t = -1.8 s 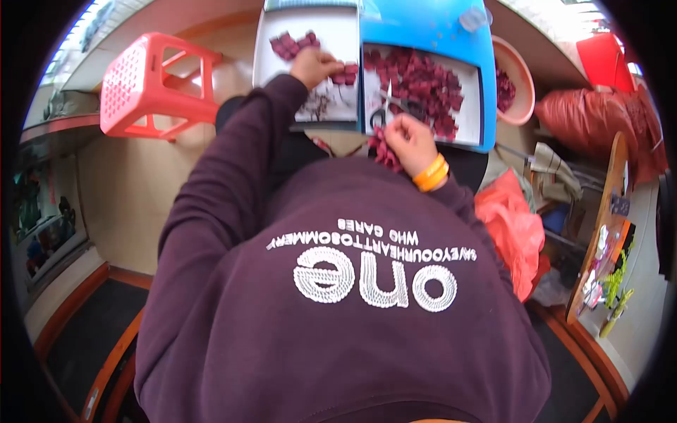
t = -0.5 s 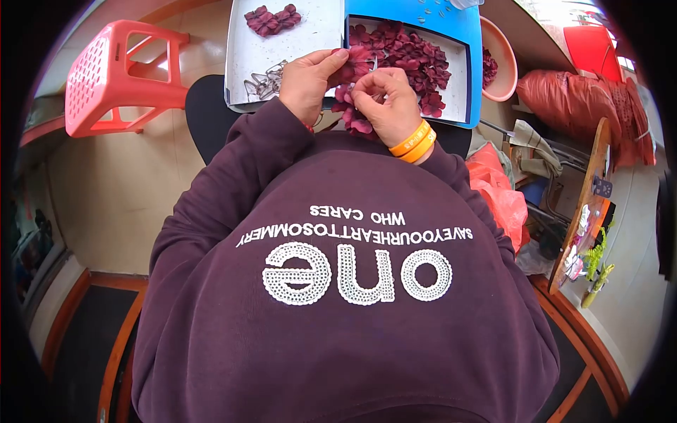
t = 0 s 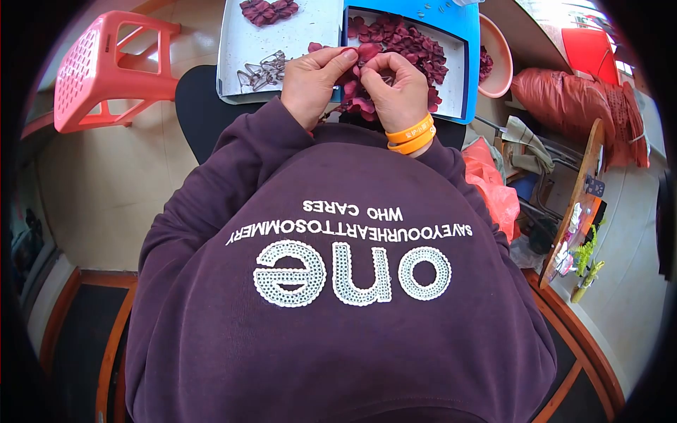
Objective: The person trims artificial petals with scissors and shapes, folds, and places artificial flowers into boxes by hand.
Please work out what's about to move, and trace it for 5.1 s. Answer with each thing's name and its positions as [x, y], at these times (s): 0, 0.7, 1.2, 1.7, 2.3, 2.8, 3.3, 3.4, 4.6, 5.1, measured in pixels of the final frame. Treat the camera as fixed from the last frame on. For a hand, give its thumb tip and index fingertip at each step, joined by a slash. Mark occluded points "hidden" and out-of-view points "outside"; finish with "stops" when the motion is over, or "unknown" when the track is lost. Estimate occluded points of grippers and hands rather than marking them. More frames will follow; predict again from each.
burgundy artificial flower cluster: [359, 97] [359, 94] [368, 97] [374, 102] [376, 93] [383, 88] [379, 85] [376, 82] [354, 70] [525, 72]
burgundy fabric petal piece: [361, 59] [366, 68] [385, 68] [389, 67] [379, 59] [381, 56] [378, 57] [376, 58] hidden hidden
left hand: [350, 57]/[355, 53] [355, 67]/[360, 58] [359, 75]/[368, 67] [362, 86]/[376, 77] [366, 80]/[370, 71] [374, 93]/[381, 80] [352, 76]/[362, 58] [341, 71]/[352, 51] [353, 66]/[369, 59] [365, 55]/[376, 55]
right hand: [367, 74]/[365, 71] [370, 75]/[374, 74] [380, 76]/[379, 63] [380, 77]/[381, 64] [378, 72]/[384, 56] [382, 74]/[386, 58] [380, 75]/[390, 53] [381, 71]/[392, 49] [385, 81]/[383, 66] [513, 74]/[511, 73]

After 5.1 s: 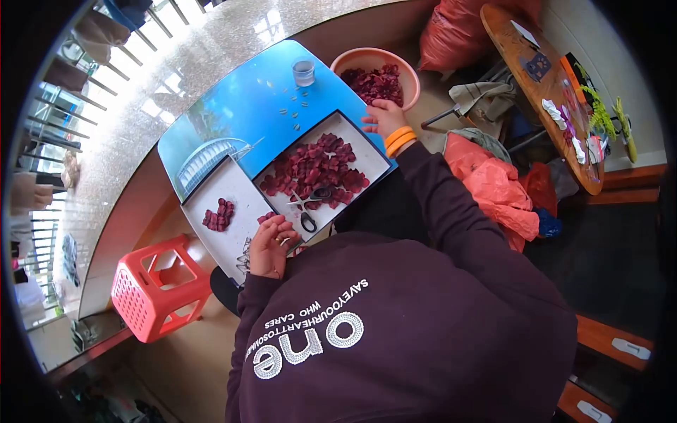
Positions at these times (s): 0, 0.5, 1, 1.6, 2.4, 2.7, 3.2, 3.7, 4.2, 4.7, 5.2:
burgundy fabric petal piece: [267, 219] [267, 219] [267, 219] [267, 219] [271, 218] [267, 223] [266, 235] [272, 243] stops
left hand: [272, 223]/[280, 213] [244, 242]/[241, 237] [251, 250]/[247, 245] [253, 242]/[250, 236] [263, 221]/[259, 216] [258, 224]/[257, 216] [262, 247]/[261, 240] [264, 255]/[266, 247] stops
right hand: [372, 104]/[375, 100] [336, 164]/[329, 164] [298, 214]/[293, 217] [297, 226]/[297, 226] [303, 218]/[308, 215] [270, 221]/[271, 221] [267, 237]/[265, 235] [271, 244]/[267, 246] [272, 241]/[268, 239] [271, 244]/[270, 245] [274, 246]/[270, 247]

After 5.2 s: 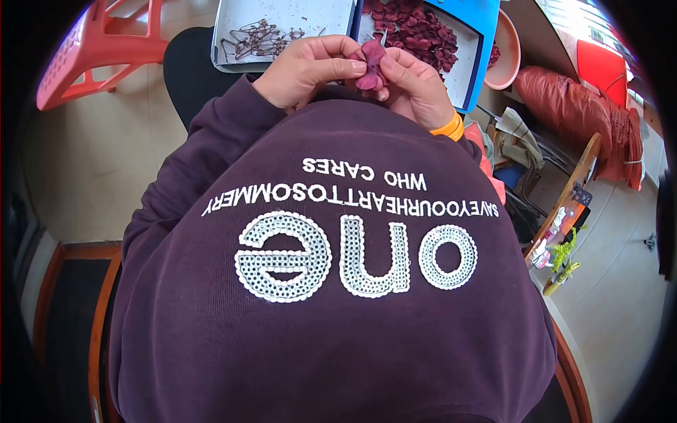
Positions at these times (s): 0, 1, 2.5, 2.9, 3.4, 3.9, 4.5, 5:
burgundy fabric petal piece: [370, 66] [386, 71] [376, 52] [367, 48] [372, 69] [369, 69] [378, 72] [379, 79]
left hand: [355, 70]/[364, 63] [360, 60]/[380, 55] [362, 58]/[370, 43] [355, 54]/[363, 50] [356, 67]/[370, 68] [360, 67]/[372, 64] [369, 73]/[378, 71] [366, 83]/[378, 76]
right hand: [386, 70]/[377, 63] [401, 81]/[408, 76] [387, 73]/[391, 59] [380, 58]/[378, 56] [384, 72]/[377, 75] [383, 70]/[376, 74] [392, 67]/[382, 68] [397, 68]/[385, 64]

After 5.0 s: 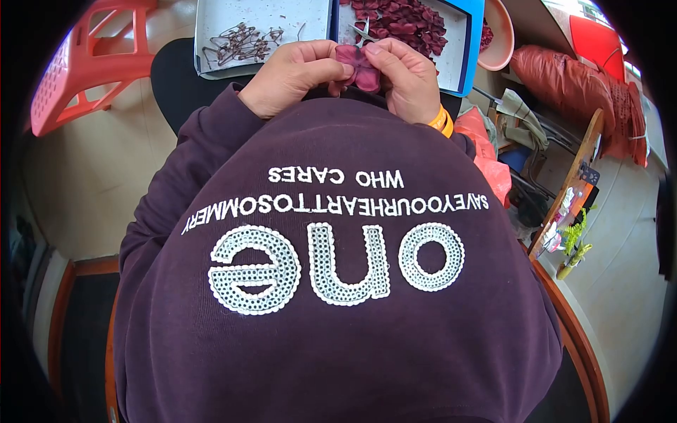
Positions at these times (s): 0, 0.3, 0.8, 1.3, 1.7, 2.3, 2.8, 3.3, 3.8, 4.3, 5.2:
black-handled scissors: [365, 35] [365, 35] [365, 35] [365, 35] [365, 35] [365, 35] [365, 35] [365, 35] [365, 35] [370, 50] [399, 26]
burgundy fabric petal piece: [359, 68] [362, 66] [362, 65] [361, 63] [362, 67] [364, 66] [353, 45] [351, 50] [348, 59] [300, 33] [313, 27]
left hand: [343, 73]/[356, 64] [350, 74]/[364, 63] [347, 72]/[365, 60] [344, 71]/[361, 58] [349, 74]/[360, 65] [349, 70]/[359, 65] [344, 57]/[357, 43] [336, 54]/[347, 47] [340, 61]/[344, 58] [295, 33]/[296, 31] [304, 32]/[309, 30]
right hand: [375, 53]/[363, 51] [380, 50]/[370, 51] [378, 50]/[369, 53] [381, 50]/[371, 50] [373, 52]/[362, 56] [375, 50]/[360, 51] [366, 56]/[362, 54] [364, 59]/[364, 57] [360, 61]/[359, 59] [390, 63]/[394, 57] [395, 34]/[391, 31]

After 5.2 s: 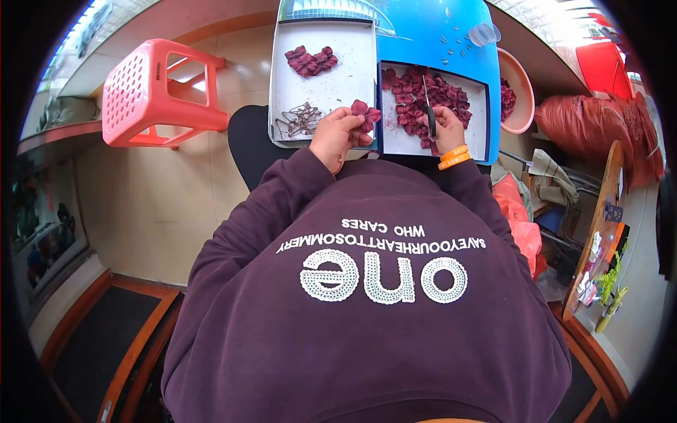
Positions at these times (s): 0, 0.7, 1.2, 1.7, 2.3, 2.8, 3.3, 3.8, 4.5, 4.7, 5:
black-handled scissors: [429, 110] [418, 106] [388, 130] [381, 128] [381, 129] [380, 128] [382, 127] [396, 136] [454, 136] [439, 133] [438, 140]
burgundy fabric petal piece: [365, 115] [365, 115] [360, 111] [352, 108] [352, 109] [356, 110] [354, 108] [358, 115] hidden hidden hidden
left hand: [359, 119]/[362, 117] [360, 121]/[365, 117] [357, 118]/[359, 113] [353, 118]/[350, 103] [355, 119]/[349, 101] [356, 121]/[346, 97] [351, 121]/[342, 99] [357, 129]/[348, 108] [379, 96]/[380, 89] [389, 106]/[391, 100] [380, 102]/[383, 96]
right hand: [428, 117]/[425, 114] [440, 114]/[401, 120] [405, 132]/[386, 148] [396, 127]/[382, 149] [395, 127]/[381, 152] [395, 126]/[381, 152] [404, 125]/[384, 149] [416, 137]/[394, 156] [457, 142]/[436, 143] [441, 139]/[419, 141] [441, 144]/[421, 150]

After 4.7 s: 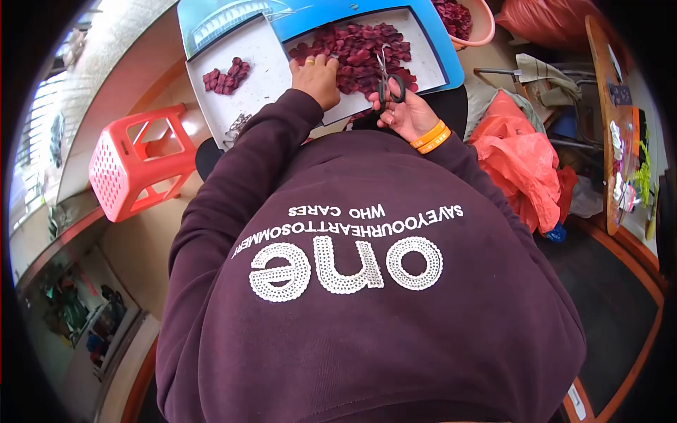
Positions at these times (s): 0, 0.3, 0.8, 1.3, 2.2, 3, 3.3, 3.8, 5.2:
black-handled scissors: [387, 77] [387, 84] [365, 75] [355, 84] [348, 93] [365, 98] [363, 99] [361, 99] [376, 102]
burgundy fabric petal piece: hidden [334, 63] [331, 50] [321, 62] [313, 72] [321, 75] [313, 78] [315, 68] [341, 79]
left hand: [331, 73]/[331, 66] [325, 73]/[325, 65] [320, 42]/[325, 46] [318, 66]/[324, 62] [316, 80]/[313, 71] [315, 87]/[315, 76] [319, 93]/[311, 72] [317, 84]/[314, 63] [328, 98]/[334, 88]
right hand: [393, 82]/[374, 94] [395, 87]/[378, 101] [376, 80]/[355, 97] [372, 87]/[351, 106] [365, 93]/[352, 115] [383, 103]/[359, 121] [390, 112]/[359, 121] [386, 109]/[354, 119] [408, 116]/[351, 114]

